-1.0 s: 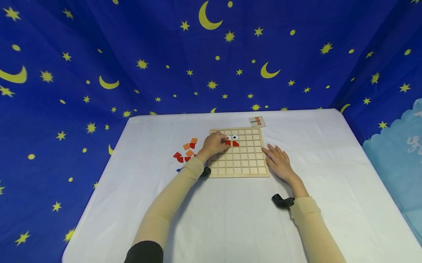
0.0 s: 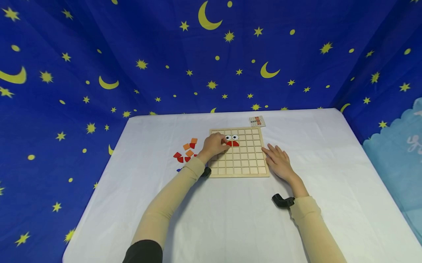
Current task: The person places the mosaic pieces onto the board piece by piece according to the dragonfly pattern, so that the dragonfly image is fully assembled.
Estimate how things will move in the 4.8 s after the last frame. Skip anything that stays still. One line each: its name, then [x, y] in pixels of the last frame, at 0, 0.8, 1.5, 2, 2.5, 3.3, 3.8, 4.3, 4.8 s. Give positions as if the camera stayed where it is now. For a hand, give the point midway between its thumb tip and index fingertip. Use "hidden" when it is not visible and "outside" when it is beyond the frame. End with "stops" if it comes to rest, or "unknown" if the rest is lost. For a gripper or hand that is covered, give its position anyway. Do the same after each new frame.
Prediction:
red quarter-circle piece: [177, 155] [177, 155] [177, 155] [177, 155] [177, 155] [177, 155] [177, 155] [184, 149] [197, 146]
left hand: [226, 145] [225, 141] [202, 142] [187, 142] [174, 148] [176, 155] [176, 155] [183, 150] [198, 147]

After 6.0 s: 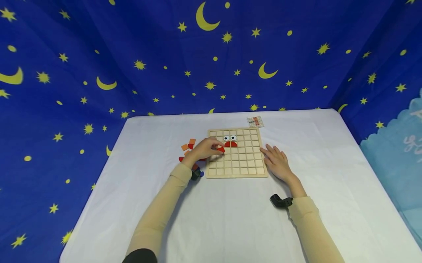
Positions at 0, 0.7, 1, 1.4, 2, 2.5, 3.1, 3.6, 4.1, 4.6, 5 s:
left hand: [222, 150] [224, 151] [223, 148] [225, 148] [216, 147] [202, 150] [194, 156] [186, 154] [182, 158] [183, 157] [182, 162]

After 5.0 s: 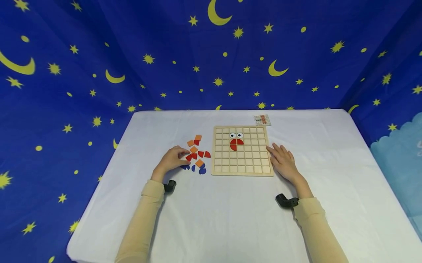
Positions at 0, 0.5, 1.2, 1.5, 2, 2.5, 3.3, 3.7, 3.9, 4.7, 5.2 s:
red quarter-circle piece: [189, 157] [189, 156] [188, 156] [190, 152] [196, 149] [210, 145] [224, 141] [228, 142] [231, 142] [240, 146] [240, 147]
left hand: [188, 158] [188, 158] [186, 158] [188, 155] [195, 151] [208, 147] [223, 143] [228, 143] [230, 143] [238, 148] [239, 149]

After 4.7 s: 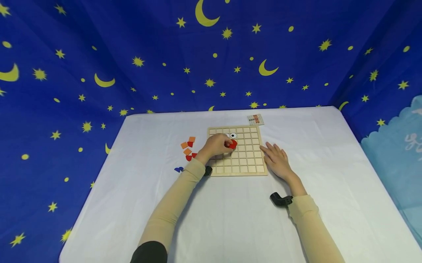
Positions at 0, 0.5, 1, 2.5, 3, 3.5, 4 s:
left hand: [231, 148] [233, 149] [232, 150] [194, 141] [184, 143] stops

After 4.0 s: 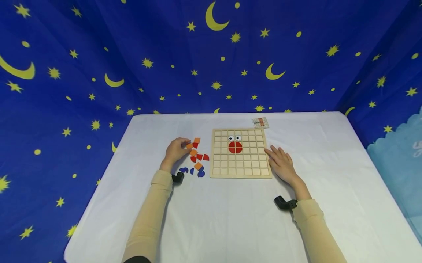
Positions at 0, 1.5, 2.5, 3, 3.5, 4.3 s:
orange square piece: [189, 146] [195, 140] [214, 140] [219, 142] [222, 142] [225, 144]
left hand: [189, 146] [196, 137] [215, 138] [220, 140] [224, 140] [226, 142]

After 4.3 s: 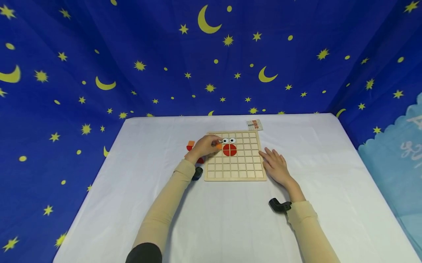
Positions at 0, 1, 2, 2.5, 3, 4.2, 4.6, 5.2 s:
orange square piece: [188, 156] [188, 156] [188, 156] [189, 155] [189, 156] [195, 151] [203, 151] [213, 153]
left hand: [220, 145] [197, 142] [188, 156] [189, 156] [190, 157] [196, 151] [204, 152] [214, 152]

